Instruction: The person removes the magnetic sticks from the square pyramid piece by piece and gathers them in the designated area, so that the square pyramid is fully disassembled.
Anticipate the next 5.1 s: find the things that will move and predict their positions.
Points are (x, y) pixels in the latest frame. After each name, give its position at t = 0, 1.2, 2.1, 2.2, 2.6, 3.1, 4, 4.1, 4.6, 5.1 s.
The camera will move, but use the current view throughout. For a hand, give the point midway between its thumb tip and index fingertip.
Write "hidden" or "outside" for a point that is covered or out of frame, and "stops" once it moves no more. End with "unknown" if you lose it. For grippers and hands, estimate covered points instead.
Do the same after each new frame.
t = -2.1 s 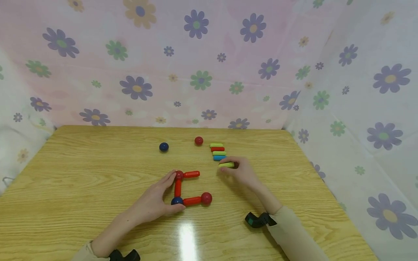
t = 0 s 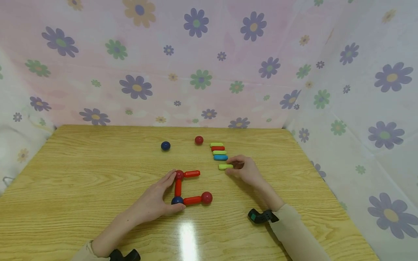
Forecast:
red magnetic ball: (206, 198) (206, 198) (206, 196) (206, 196) (208, 195) (207, 177) (191, 149) stops
right hand: (231, 166) (208, 193) (204, 201) (204, 201) (205, 201) (206, 179) (192, 148) stops

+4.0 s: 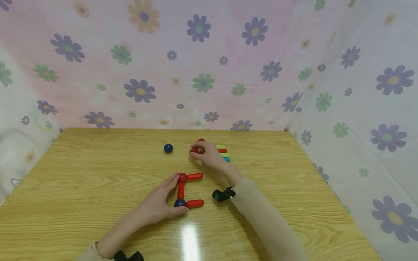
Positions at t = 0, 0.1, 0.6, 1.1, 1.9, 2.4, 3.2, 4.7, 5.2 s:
red magnetic ball: (194, 152) (193, 151) (192, 151) (191, 151) (189, 151) (180, 148) stops
right hand: (194, 151) (193, 151) (192, 151) (192, 151) (192, 151) (196, 152) (201, 171) (190, 179) (190, 179)

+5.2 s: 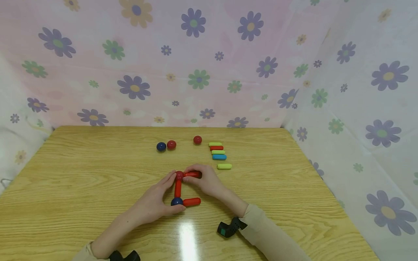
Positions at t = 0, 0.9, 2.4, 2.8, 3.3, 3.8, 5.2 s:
red magnetic stick: (192, 174) (203, 174) (228, 169) (228, 170) (226, 169) (224, 167) (221, 165)
right hand: (187, 177) (198, 176) (231, 171) (230, 172) (230, 170) (231, 168) (229, 164)

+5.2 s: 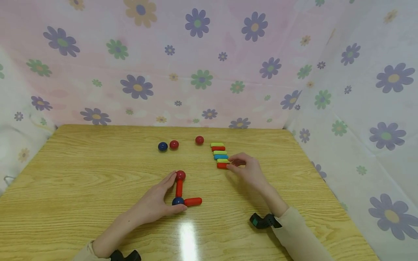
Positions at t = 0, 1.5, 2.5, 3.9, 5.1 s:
red magnetic stick: (193, 202) (193, 200) (194, 199) (229, 170) (226, 172)
right hand: (231, 165) (189, 204) (188, 205) (228, 171) (229, 174)

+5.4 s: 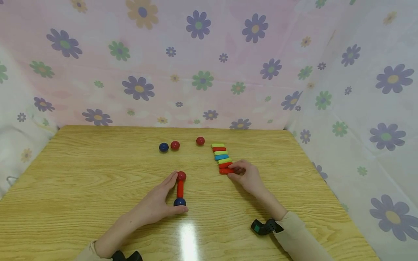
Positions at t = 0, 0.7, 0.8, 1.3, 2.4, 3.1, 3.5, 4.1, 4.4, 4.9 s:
red magnetic ball: (182, 176) (182, 176) (182, 176) (182, 176) (191, 178) (204, 187) (204, 188) (206, 186) (203, 178) (193, 156)
red magnetic stick: (180, 190) (180, 190) (180, 190) (180, 190) (186, 191) (191, 191) stops
dark blue magnetic ball: (180, 203) (180, 203) (180, 203) (180, 203) (180, 203) (176, 194) stops
right hand: (232, 173) (234, 171) (234, 171) (234, 168) (191, 179) (202, 191) (201, 193) (203, 190) (201, 180) (194, 156)

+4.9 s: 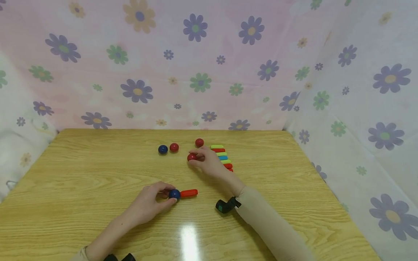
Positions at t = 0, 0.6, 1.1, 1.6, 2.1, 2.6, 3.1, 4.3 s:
red magnetic ball: (192, 158) (189, 152) (187, 151) (187, 151) (187, 151) (186, 151) (182, 151) (182, 151)
right hand: (193, 158) (191, 151) (190, 150) (190, 150) (190, 150) (189, 150) (197, 155) (182, 196)

